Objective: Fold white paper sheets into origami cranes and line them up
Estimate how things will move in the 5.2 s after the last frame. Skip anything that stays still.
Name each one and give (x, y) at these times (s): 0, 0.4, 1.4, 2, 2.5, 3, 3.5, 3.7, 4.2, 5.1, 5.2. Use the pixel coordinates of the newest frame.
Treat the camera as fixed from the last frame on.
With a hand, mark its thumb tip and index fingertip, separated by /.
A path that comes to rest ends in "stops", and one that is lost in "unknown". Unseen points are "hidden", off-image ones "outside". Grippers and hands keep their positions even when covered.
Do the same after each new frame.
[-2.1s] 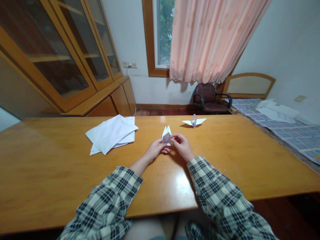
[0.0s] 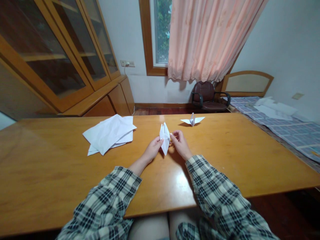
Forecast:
left hand: (166, 140)/(168, 139) (166, 140)/(165, 141) (165, 139)/(165, 140) (165, 141)/(163, 137) (162, 138)/(162, 133) (162, 138)/(162, 135) (158, 138)/(158, 134) (158, 138)/(158, 134) (160, 139)/(162, 137) (166, 141)/(166, 138) (166, 140)/(166, 138)
right hand: (170, 135)/(173, 134) (167, 137)/(170, 144) (168, 138)/(169, 142) (168, 139)/(167, 138) (169, 140)/(166, 139) (167, 142)/(164, 141) (166, 143)/(162, 142) (166, 143)/(162, 142) (167, 141)/(163, 140) (169, 137)/(169, 138) (169, 137)/(169, 138)

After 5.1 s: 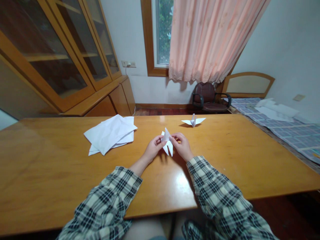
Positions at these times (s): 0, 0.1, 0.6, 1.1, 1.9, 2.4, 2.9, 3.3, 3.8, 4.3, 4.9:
left hand: (167, 142)/(167, 139) (167, 141)/(166, 139) (167, 141)/(166, 139) (167, 143)/(163, 133) (166, 139)/(165, 144) (167, 139)/(166, 142) (167, 140)/(165, 145) (165, 139)/(165, 146) (167, 141)/(165, 147) (167, 145)/(163, 131) (167, 142)/(167, 145)
right hand: (170, 137)/(169, 139) (170, 138)/(170, 139) (169, 138)/(171, 137) (168, 139)/(169, 143) (166, 140)/(169, 145) (167, 139)/(172, 147) (167, 139)/(168, 145) (167, 140)/(168, 146) (168, 138)/(171, 146) (175, 134)/(175, 142) (174, 134)/(174, 143)

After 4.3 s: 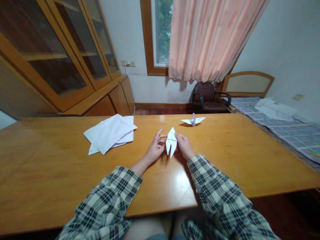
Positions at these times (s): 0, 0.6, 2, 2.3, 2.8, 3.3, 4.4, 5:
white origami crane: (171, 141) (166, 137) (171, 151) (171, 151) (170, 151) (170, 151) (169, 142) (167, 142)
left hand: (167, 145)/(163, 130) (167, 141)/(167, 144) (163, 140)/(162, 138) (163, 139)/(162, 139) stops
right hand: (174, 133)/(175, 141) (174, 133)/(174, 142) (165, 143)/(166, 147) (165, 143)/(167, 147) (164, 143)/(165, 146) (164, 143)/(165, 147) (166, 140)/(166, 142) (168, 138)/(166, 138)

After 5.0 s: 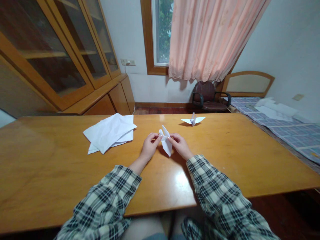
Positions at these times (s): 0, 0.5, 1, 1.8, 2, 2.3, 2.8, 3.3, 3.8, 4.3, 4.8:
white origami crane: (166, 141) (166, 140) (165, 139) (164, 140) (164, 141) (163, 138) (164, 135) (168, 136) stops
left hand: (162, 137)/(161, 139) (160, 135)/(160, 137) (158, 133)/(158, 136) (165, 139)/(162, 134) (164, 137)/(162, 137) (161, 134)/(159, 135) (161, 134)/(163, 138) (164, 137)/(164, 142) (160, 135)/(159, 142) (159, 134)/(157, 142) (158, 135)/(154, 143)
right hand: (168, 138)/(166, 138) (171, 135)/(170, 136) (171, 134)/(171, 136) (169, 136)/(168, 138) (168, 136)/(168, 138) (170, 135)/(169, 136) (170, 137)/(168, 138) (174, 133)/(172, 129) (173, 134)/(175, 139) (175, 133)/(178, 138) (175, 133)/(178, 138)

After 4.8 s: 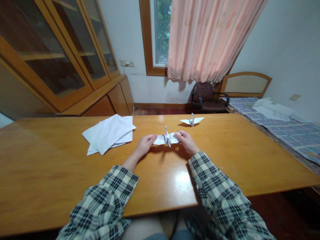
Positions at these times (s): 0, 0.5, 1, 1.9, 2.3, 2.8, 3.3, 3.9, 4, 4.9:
left hand: (157, 136)/(153, 144) (156, 135)/(153, 144) (157, 138)/(154, 146) (155, 134)/(155, 142) (155, 134)/(154, 141) (156, 133)/(147, 125) (161, 136)/(163, 137) stops

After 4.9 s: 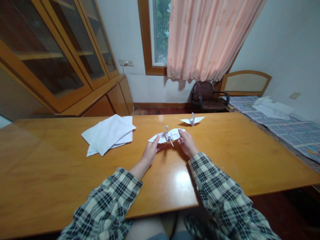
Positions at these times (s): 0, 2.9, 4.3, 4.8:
white origami crane: (167, 136) (195, 130) stops
white paper sheet: (110, 133) (110, 133) (157, 126) (158, 136)
left hand: (161, 135)/(163, 135) (158, 141)/(161, 139) (153, 145)/(163, 139) (161, 151)/(166, 149)
right hand: (179, 129)/(178, 134) (214, 124)/(218, 123) unknown

